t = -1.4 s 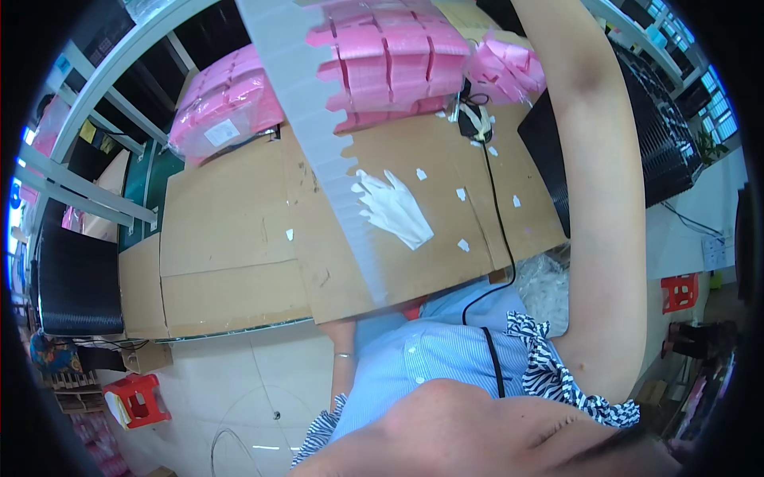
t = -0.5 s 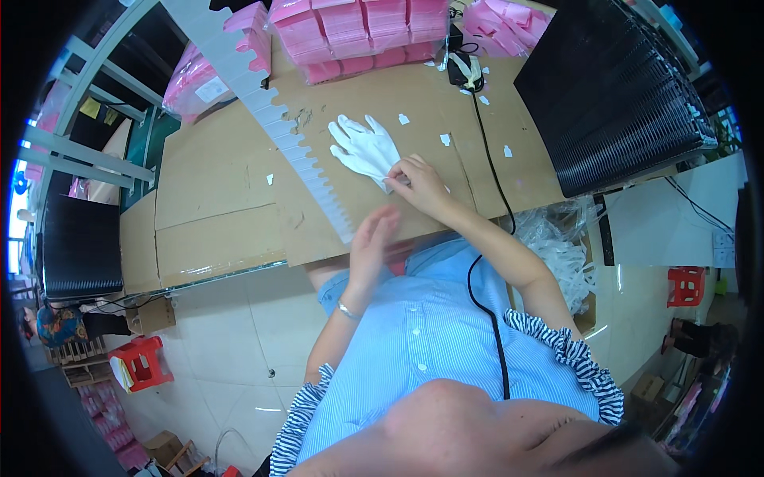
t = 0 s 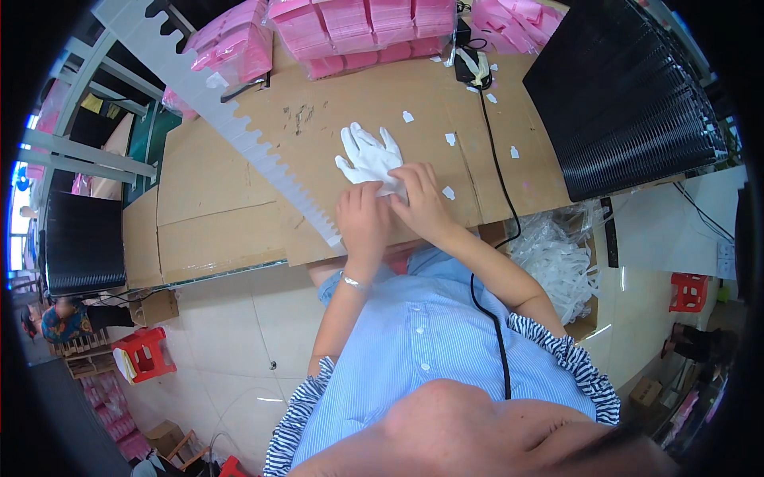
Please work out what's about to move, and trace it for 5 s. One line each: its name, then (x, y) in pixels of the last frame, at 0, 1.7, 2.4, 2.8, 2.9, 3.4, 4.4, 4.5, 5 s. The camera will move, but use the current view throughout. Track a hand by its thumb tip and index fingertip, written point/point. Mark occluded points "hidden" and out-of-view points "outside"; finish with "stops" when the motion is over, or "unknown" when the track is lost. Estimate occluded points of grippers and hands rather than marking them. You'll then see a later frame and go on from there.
short stack of black plastic trays: (674, 89) (674, 89) (674, 89) (674, 89) (674, 89) (674, 89) (645, 89) (644, 88) (647, 79)
left hand: (378, 206)/(375, 182) (386, 168)/(414, 142) (442, 323)/(523, 289) (382, 293)/(379, 242) (359, 305)/(324, 255) (359, 248)/(372, 270) (640, 72)/(627, 83) (642, 67)/(626, 78) (669, 44)/(642, 55)
right hand: (397, 192)/(396, 177) (405, 245)/(399, 244) (375, 288)/(388, 287) (355, 259)/(350, 259) (346, 270)/(348, 273) (568, 194)/(566, 196) (684, 148)/(670, 142) (685, 146)/(671, 141) (688, 129)/(682, 125)

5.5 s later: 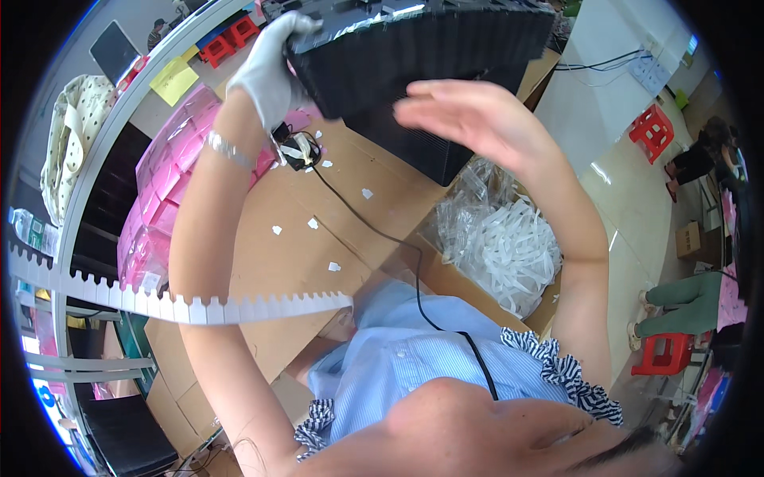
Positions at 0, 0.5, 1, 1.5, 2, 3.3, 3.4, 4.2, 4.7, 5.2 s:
long white notched sticker strip: (191, 311) (191, 311) (191, 311) (191, 311) (191, 311) (156, 359) (155, 361) (160, 359) (157, 373) (166, 377)
short stack of black plastic trays: (418, 48) (341, 184) (251, 259) (270, 262) (262, 256) stops
left hand: (321, 18)/(335, 26) (215, 208)/(227, 197) (200, 345)/(201, 346) (232, 346)/(227, 330) (218, 338)/(209, 324) (248, 336)/(247, 332) (251, 337)/(250, 332) (251, 337)/(251, 332) (236, 343)/(229, 341) (228, 354)/(228, 349)
right hand: (453, 84)/(432, 96) (570, 101)/(536, 96) (337, 178)/(320, 200) (340, 200)/(326, 211) (359, 166)/(364, 165) (203, 238)/(205, 234) (208, 238)/(209, 232) (211, 240)/(213, 233) (243, 319)/(243, 321) (249, 330)/(250, 324)

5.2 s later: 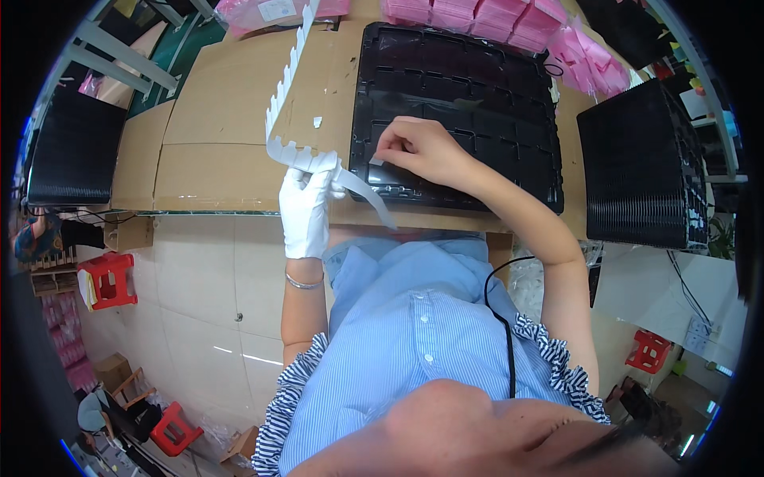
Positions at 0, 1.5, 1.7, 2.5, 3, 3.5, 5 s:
long white notched sticker strip: (273, 119) (302, 111) (301, 100) (331, 58) (327, 45) (336, 41) (358, 41)
left hand: (330, 158)/(324, 152) (343, 161)/(338, 145) (345, 156)/(342, 147) (374, 148)/(369, 145) (369, 139)/(364, 141) (374, 144)/(364, 144) (352, 134)/(342, 132)
right hand: (382, 161)/(386, 155) (367, 181)/(368, 174) (365, 180)/(368, 171) (444, 50)/(453, 49) (436, 55)/(440, 55) (493, 84)/(480, 75) (642, 212)/(640, 209)

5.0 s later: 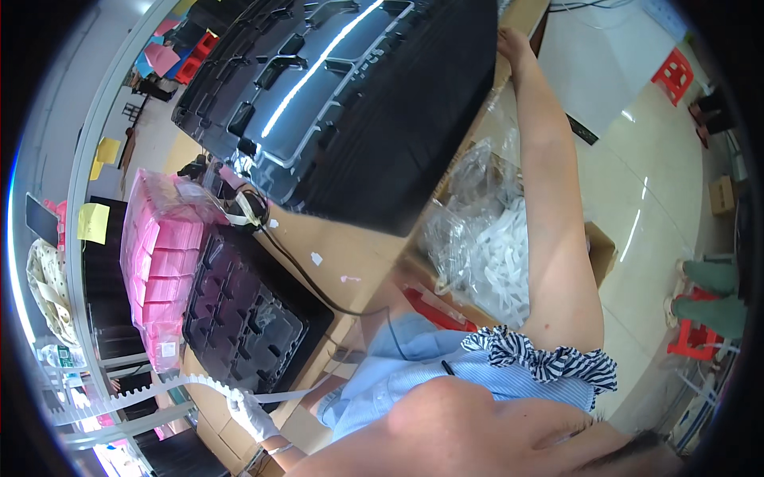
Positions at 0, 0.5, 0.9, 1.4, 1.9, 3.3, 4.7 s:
long white notched sticker strip: (179, 382) (181, 382) (177, 387) (184, 383) (172, 403) (205, 439) (198, 441)
clear plastic tray: hidden hidden hidden outside hidden (237, 431) (220, 413)
left hand: (238, 395)/(237, 393) (237, 397)/(237, 395) (235, 399)/(234, 396) (239, 393)/(238, 390) (272, 393)/(263, 387) (264, 449)/(260, 440) (244, 421)/(245, 416)
right hand: (496, 26)/(492, 25) (490, 17)/(487, 16) (491, 15)/(490, 14) outside unknown

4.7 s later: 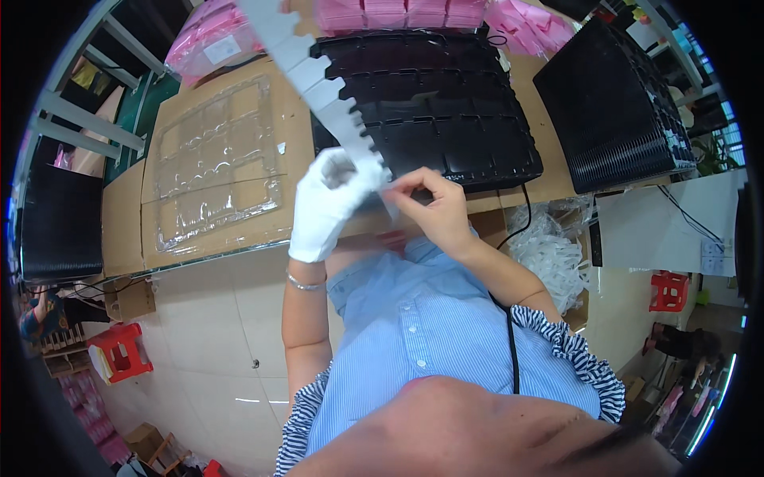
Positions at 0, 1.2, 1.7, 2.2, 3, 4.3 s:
long white notched sticker strip: (325, 101) (290, 116) (291, 119) (331, 93) (311, 61) (355, 58)
left hand: (372, 167)/(367, 166) (362, 182)/(353, 178) (360, 181)/(349, 175) (384, 152)/(378, 150) (379, 145)/(374, 141) (408, 133)/(399, 128)
right hand: (389, 200)/(395, 192) (410, 170)/(417, 163) (416, 176)/(418, 170) (408, 172)/(406, 159) (417, 50)/(423, 47) (439, 127)/(431, 131)

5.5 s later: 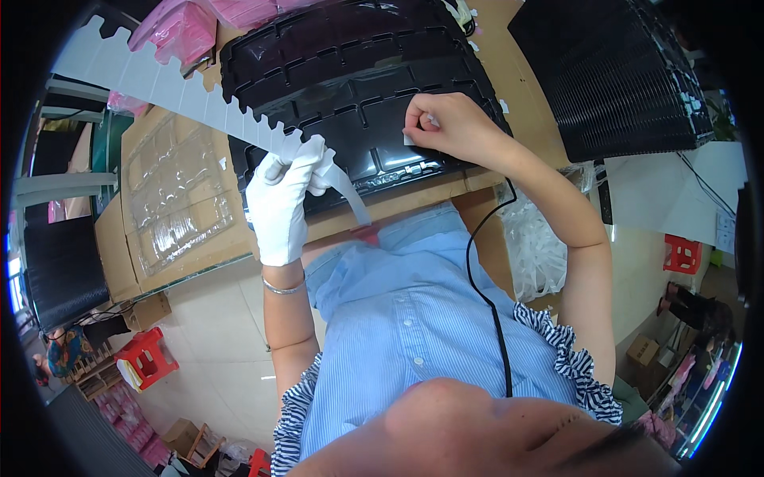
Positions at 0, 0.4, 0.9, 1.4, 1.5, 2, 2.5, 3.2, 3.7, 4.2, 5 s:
long white notched sticker strip: (221, 116) (236, 97) (222, 79) (197, 83) (198, 86) (213, 76) (248, 49) (238, 85) (220, 101) (187, 200) (170, 134)
left hand: (312, 146)/(314, 143) (334, 137)/(323, 135) (322, 125)/(312, 116) (321, 138)/(310, 141) (321, 138)/(310, 142) (329, 131)/(310, 142) (355, 116)/(354, 110) (338, 151)/(332, 154) (329, 163)/(323, 169) (350, 262)/(345, 259) (345, 260)/(340, 253)
right hand: (412, 138)/(418, 129) (406, 119)/(391, 121) (407, 63)/(410, 57) (409, 3)/outside (410, 3)/(419, 0) (438, 8)/(428, 15) (387, 132)/(386, 122) (476, 116)/(484, 112) (490, 141)/(494, 139) (546, 216)/(548, 217) outside

